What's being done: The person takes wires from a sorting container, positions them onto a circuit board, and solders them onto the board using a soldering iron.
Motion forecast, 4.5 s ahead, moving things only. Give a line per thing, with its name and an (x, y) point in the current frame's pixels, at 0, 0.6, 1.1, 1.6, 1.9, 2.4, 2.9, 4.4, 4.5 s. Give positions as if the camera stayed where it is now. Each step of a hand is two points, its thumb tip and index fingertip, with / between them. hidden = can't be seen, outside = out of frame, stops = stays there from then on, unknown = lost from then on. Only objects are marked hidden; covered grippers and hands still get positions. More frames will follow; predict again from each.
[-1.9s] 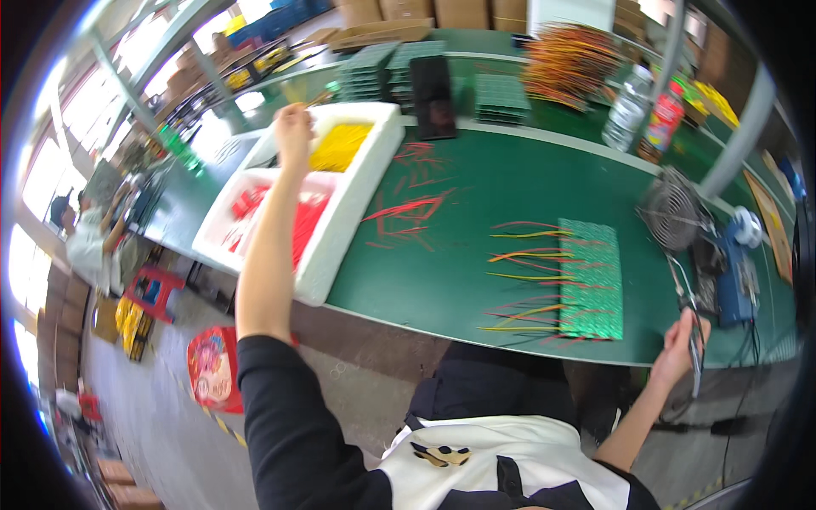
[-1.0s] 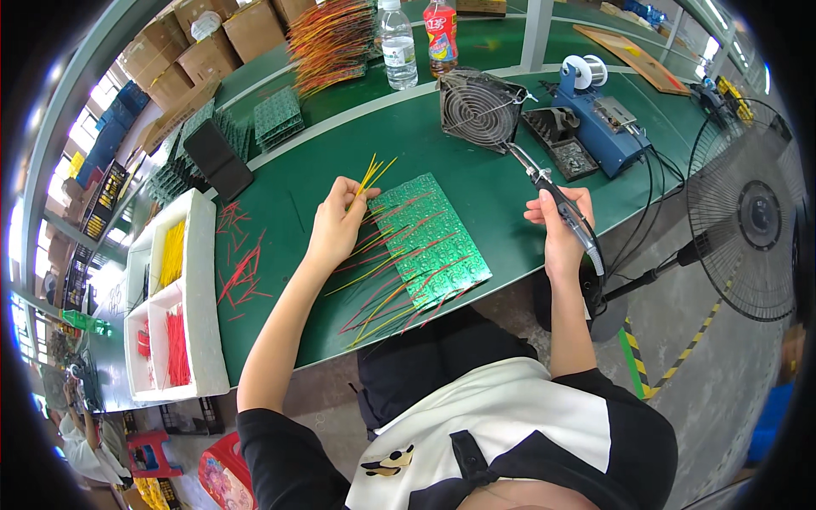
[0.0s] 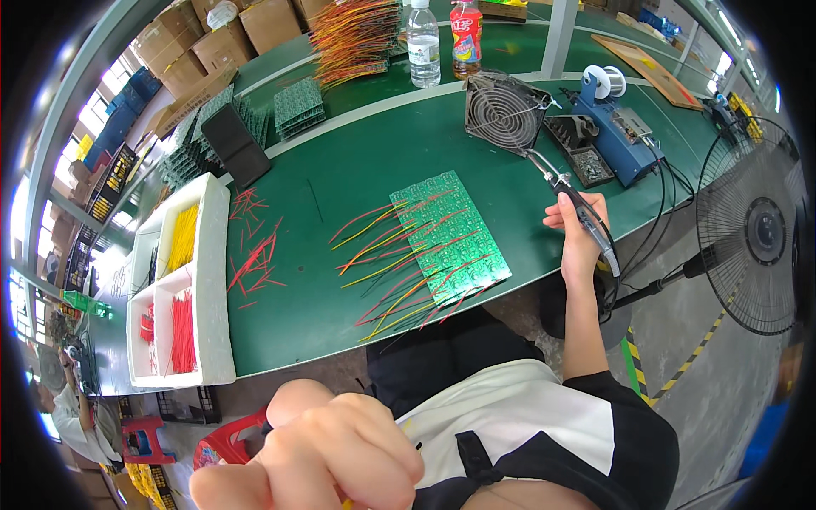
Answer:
soldering iron: (576, 204) (522, 189) (512, 206) (507, 211) (506, 212) (506, 210) (523, 203) (551, 190) (556, 189)
bunch of yellow wires: hidden (373, 197) (379, 193) (380, 198) (380, 198) (379, 198) hidden (360, 179) (352, 173)
left hand: outside (382, 203)/(374, 206) (385, 209)/(385, 210) stops
right hand: (566, 196)/(571, 199) (507, 186)/(516, 191) (500, 201)/(512, 205) (495, 206)/(508, 209) (494, 207)/(506, 211) (493, 207)/(507, 210) (508, 197)/(520, 201) (542, 180)/(548, 188) (547, 181)/(553, 189)

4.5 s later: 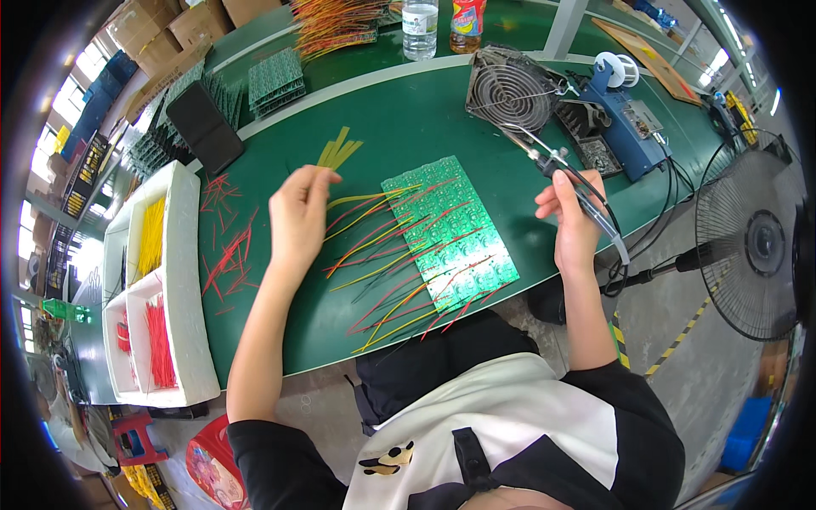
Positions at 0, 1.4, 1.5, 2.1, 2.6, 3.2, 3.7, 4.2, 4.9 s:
soldering iron: (567, 184) (577, 198) (564, 206) (530, 232) (527, 234) (525, 235) (554, 217) (580, 208) (591, 215)
green circuit board with wires attached: (449, 233) (449, 233) (449, 233) (449, 233) (449, 233) (449, 233) (449, 233) (449, 233) (441, 215)
bunch of yellow wires: (331, 158) (376, 204) (385, 208) (389, 212) (389, 212) (390, 212) (389, 211) (464, 295) (447, 270)
left hand: (327, 175)/(332, 182) (381, 216)/(377, 218) (389, 222)/(382, 226) (392, 229)/(384, 231) (392, 225)/(387, 226) (391, 224)/(386, 226) (392, 226)/(384, 228) (426, 291)/(444, 278) (420, 267)/(435, 253)
right hand: (558, 174)/(562, 182) (566, 189)/(570, 194) (556, 199)/(559, 203) (517, 226)/(529, 229) (513, 229)/(525, 231) (511, 229)/(525, 232) (545, 210)/(550, 217) (575, 198)/(578, 207) (583, 202)/(590, 208)

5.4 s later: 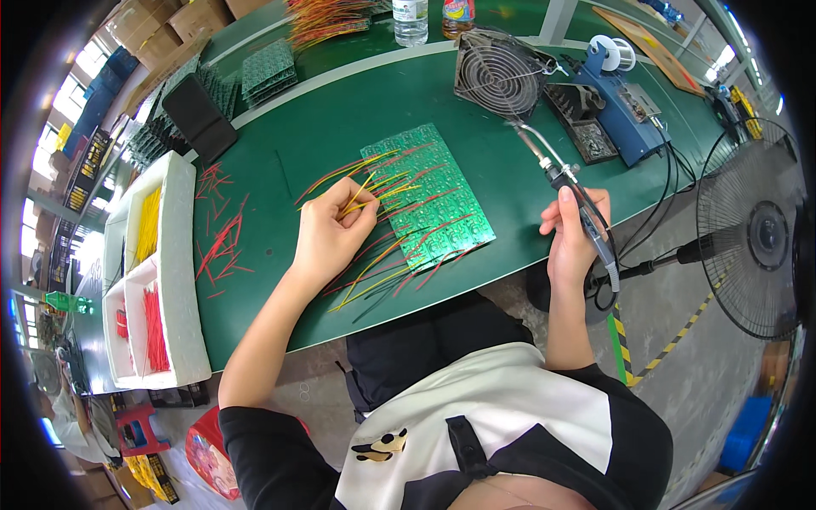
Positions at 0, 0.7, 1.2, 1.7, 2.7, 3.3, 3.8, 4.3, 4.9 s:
soldering iron: (574, 199) (519, 224) (514, 226) (510, 228) (511, 229) (515, 227) (514, 227) (530, 220) (579, 200)
bunch of yellow wires: (370, 199) (374, 207) (374, 208) (374, 209) (374, 209) (376, 208) (377, 207) (377, 207) (336, 169)
right hand: (569, 188)/(577, 194) (507, 218)/(524, 222) (498, 224)/(516, 224) (497, 226)/(515, 226) (499, 225)/(516, 227) (502, 221)/(520, 225) (501, 222)/(519, 226) (523, 216)/(535, 222) (577, 191)/(582, 198)

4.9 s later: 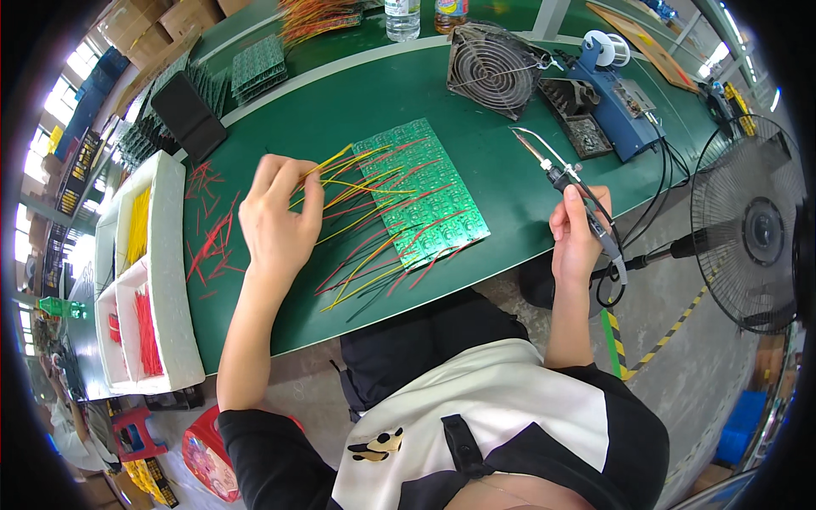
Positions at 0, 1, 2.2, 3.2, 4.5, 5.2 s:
soldering iron: (574, 196) (564, 194) (533, 217) (508, 235) (568, 198) (558, 210)
green circuit board with wires attached: (421, 193) (411, 176) (411, 176) (411, 176) (411, 164) (406, 161)
bunch of yellow wires: (326, 168) (371, 243) (369, 223) (369, 225) (419, 263) (400, 202)
left hand: (311, 176)/(313, 175) (379, 220)/(388, 208) (377, 210)/(380, 203) (376, 212)/(382, 203) (394, 247)/(416, 224) (391, 212)/(384, 209)
right hand: (572, 188)/(576, 194) (555, 188)/(568, 190) (521, 211)/(535, 215) (494, 231)/(514, 234) (556, 190)/(571, 193) (541, 203)/(556, 201)

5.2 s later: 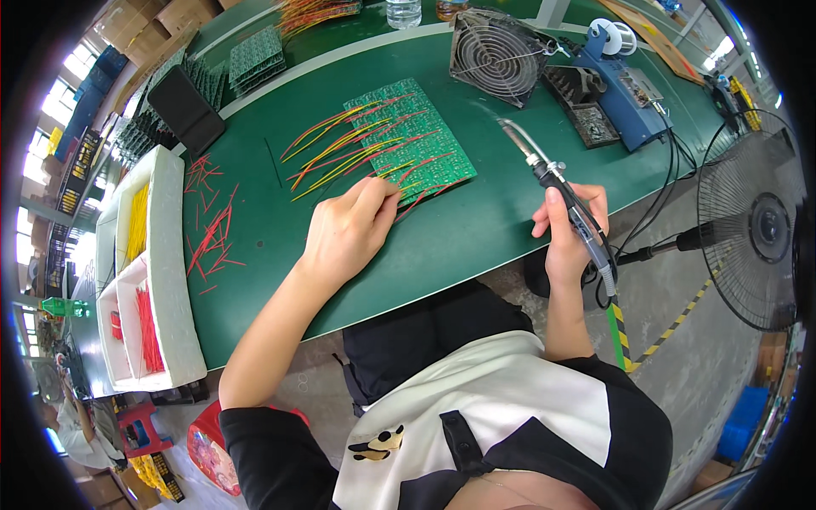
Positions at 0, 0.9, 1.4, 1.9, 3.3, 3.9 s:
soldering iron: (566, 199) (537, 215) (527, 214) (523, 218) (581, 168) (581, 166)
left hand: (395, 199)/(388, 196) (399, 200)/(399, 195) (401, 201)/(400, 196) (401, 201)/(400, 196) (374, 254)/(364, 242) unknown
right hand: (549, 191)/(564, 189) (530, 208)/(542, 214) (519, 211)/(533, 215) (516, 211)/(531, 217) (578, 159)/(579, 168) (574, 154)/(577, 164)

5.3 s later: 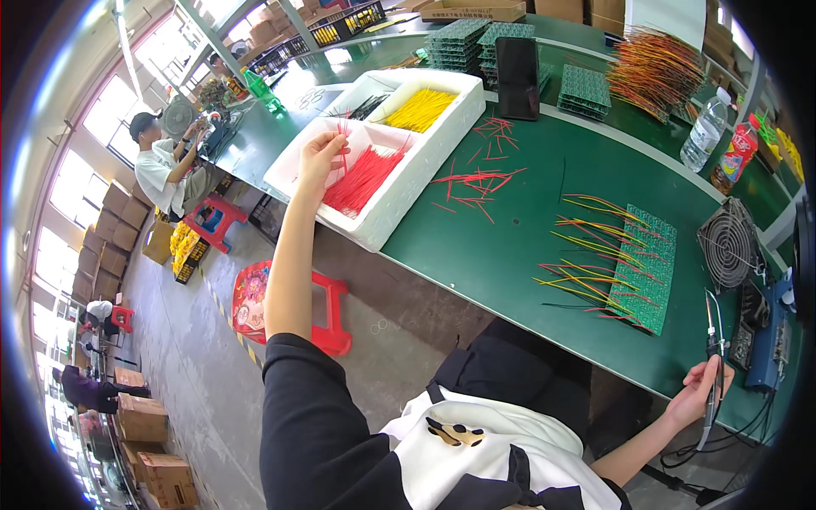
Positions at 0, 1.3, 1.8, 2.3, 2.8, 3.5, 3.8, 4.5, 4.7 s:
soldering iron: (715, 363) (716, 369) (716, 367) (732, 331) (709, 314) (690, 310) (687, 307) (701, 313) (710, 316)
bunch of red wires: (343, 143) (645, 190) (611, 186) (626, 218) stops
left hand: (343, 136)/(346, 137) (634, 199)/(627, 201) (609, 222)/(601, 219) (620, 229)/(617, 228) (617, 228)/(621, 226) stops
right hand: (718, 358)/(712, 364) (717, 351)/(717, 360) (716, 350)/(717, 357) (729, 312)/(731, 320) (707, 302)/(707, 311) (685, 299)/(688, 306) (680, 298)/(684, 304) (695, 301)/(698, 308) (705, 303)/(707, 311)

